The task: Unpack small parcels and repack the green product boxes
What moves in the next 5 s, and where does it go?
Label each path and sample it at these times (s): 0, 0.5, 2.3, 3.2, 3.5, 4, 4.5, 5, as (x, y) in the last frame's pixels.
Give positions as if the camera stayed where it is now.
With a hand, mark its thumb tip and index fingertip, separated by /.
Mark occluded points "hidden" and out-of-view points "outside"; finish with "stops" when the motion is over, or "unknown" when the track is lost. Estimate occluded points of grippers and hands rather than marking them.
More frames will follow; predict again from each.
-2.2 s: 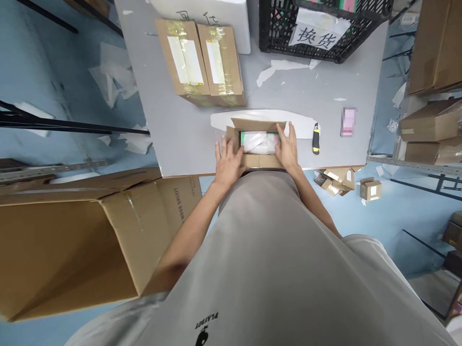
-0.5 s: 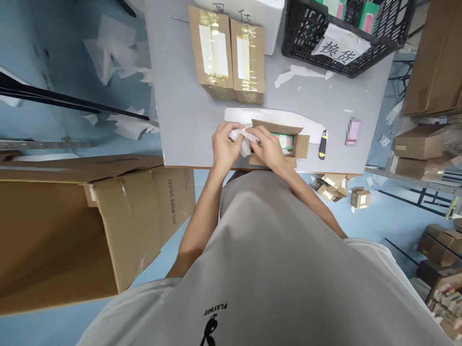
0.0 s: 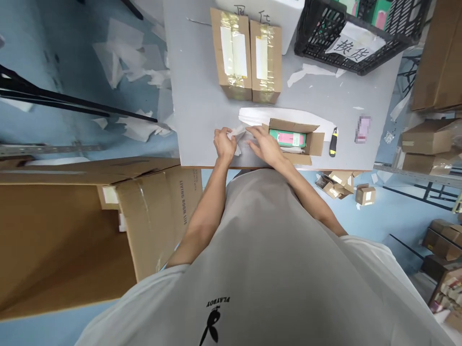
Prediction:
green and pink product box: (288, 139) (289, 139) (289, 141) (298, 133) (299, 129) (292, 132) (286, 124) (303, 117)
left hand: (236, 138)/(233, 131) (273, 140)/(275, 133) unknown
right hand: (248, 141)/(242, 129) (298, 145)/(299, 143) (303, 144)/(300, 148) (297, 145)/(311, 123) (295, 148)/(304, 129) (291, 145)/(283, 138) unknown

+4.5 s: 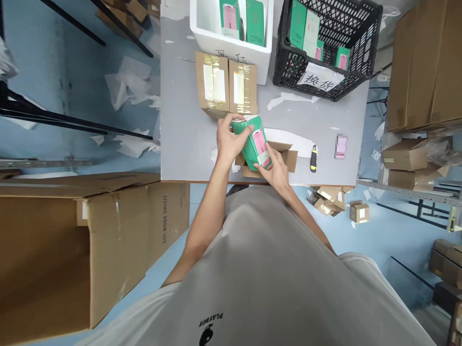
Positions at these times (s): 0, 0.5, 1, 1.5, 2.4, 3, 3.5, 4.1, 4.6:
green and pink product box: (253, 142) (271, 136) (269, 133) (258, 131) (250, 133) (259, 140) (271, 139) (285, 147) (287, 143)
left hand: (249, 128)/(244, 120) (246, 139)/(246, 141) (259, 155)/(263, 149) (262, 157)/(247, 137) (243, 159)/(239, 151) (243, 161)/(241, 152) (268, 162)/(259, 153) (283, 170)/(276, 163) (289, 169)/(273, 157)

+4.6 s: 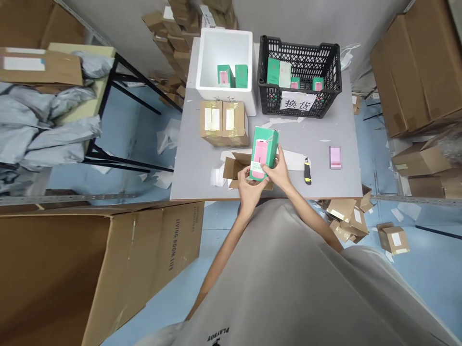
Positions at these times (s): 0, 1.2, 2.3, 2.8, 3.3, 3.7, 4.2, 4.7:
green and pink product box: (263, 153) (269, 154) (267, 146) (273, 147) (269, 141) (275, 156) stops
right hand: (258, 164)/(272, 141) (270, 161)/(280, 142) (270, 156)/(284, 137) (272, 157)/(278, 139) (279, 152)/(277, 135) (283, 138)/(280, 128) (269, 136)/(269, 132) (277, 138)/(276, 135)

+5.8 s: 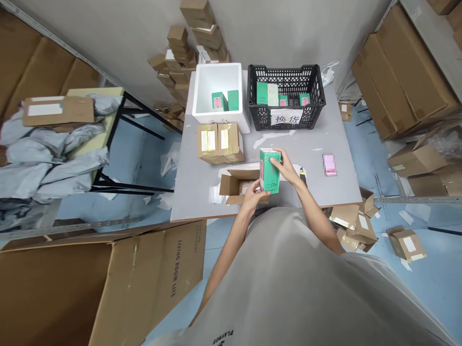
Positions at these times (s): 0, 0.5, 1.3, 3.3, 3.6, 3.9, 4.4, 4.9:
green and pink product box: (270, 170) (275, 171) (269, 164) (250, 177) (261, 155) (245, 132) (197, 91) (200, 96)
right hand: (270, 158)/(273, 151) (280, 151)/(278, 151) (277, 150)/(277, 146) (252, 204)/(248, 201) (259, 155)/(260, 139) (244, 128)/(248, 112) (195, 96)/(199, 100) (199, 100)/(208, 100)

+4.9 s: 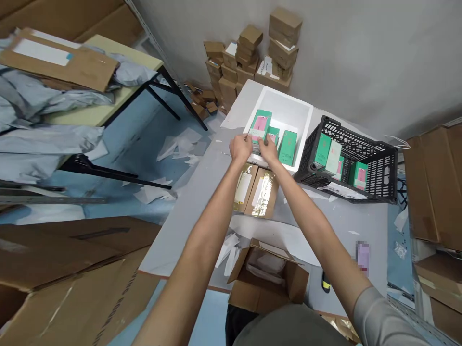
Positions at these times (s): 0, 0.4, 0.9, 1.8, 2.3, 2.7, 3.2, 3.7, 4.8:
small open cardboard box: (266, 275) (266, 275) (266, 275) (266, 275) (285, 271) (295, 270) (296, 272) (298, 271) (292, 277)
crumpled white packing wrap: (229, 253) (229, 253) (229, 253) (229, 253) (229, 253) (232, 251) (245, 255) (306, 273) (295, 283)
green and pink product box: (259, 129) (261, 128) (258, 138) (265, 144) stops
left hand: (250, 135)/(252, 139) (252, 140)/(254, 139) (261, 144)/(262, 144) (238, 220)/(242, 214) (254, 268)/(257, 266) (244, 252)/(232, 234) (244, 257)/(243, 247) (295, 272)/(303, 265) (269, 266)/(268, 261)
right hand: (257, 134)/(264, 133) (257, 139)/(264, 137) (260, 141)/(255, 149) (306, 245)/(303, 232) (310, 276)/(307, 276) (315, 274)/(318, 264) (329, 280)/(325, 269) (328, 276)/(323, 269) (313, 288)/(307, 272)

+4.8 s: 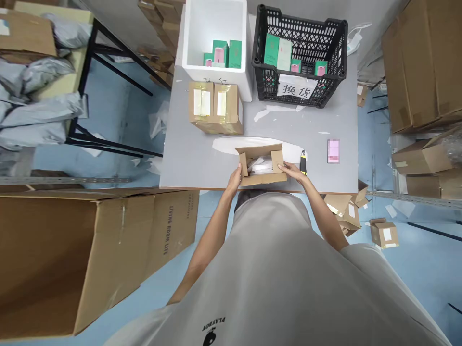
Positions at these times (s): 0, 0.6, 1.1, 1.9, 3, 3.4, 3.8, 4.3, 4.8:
small open cardboard box: (261, 165) (281, 190) (310, 240) (385, 248) hidden hidden hidden hidden hidden
crumpled white packing wrap: (261, 165) (282, 190) (314, 242) (394, 251) hidden hidden hidden hidden hidden
left hand: (240, 161)/(246, 167) (260, 184)/(262, 187) (293, 225)/(292, 222) (370, 236)/(371, 232) (326, 235)/(319, 230) (266, 228)/(265, 225) (228, 198)/(230, 197) (205, 155)/(203, 148) (221, 113)/(202, 97)
right hand: (276, 165)/(275, 163) (301, 194)/(297, 191) (338, 247)/(329, 241) unknown

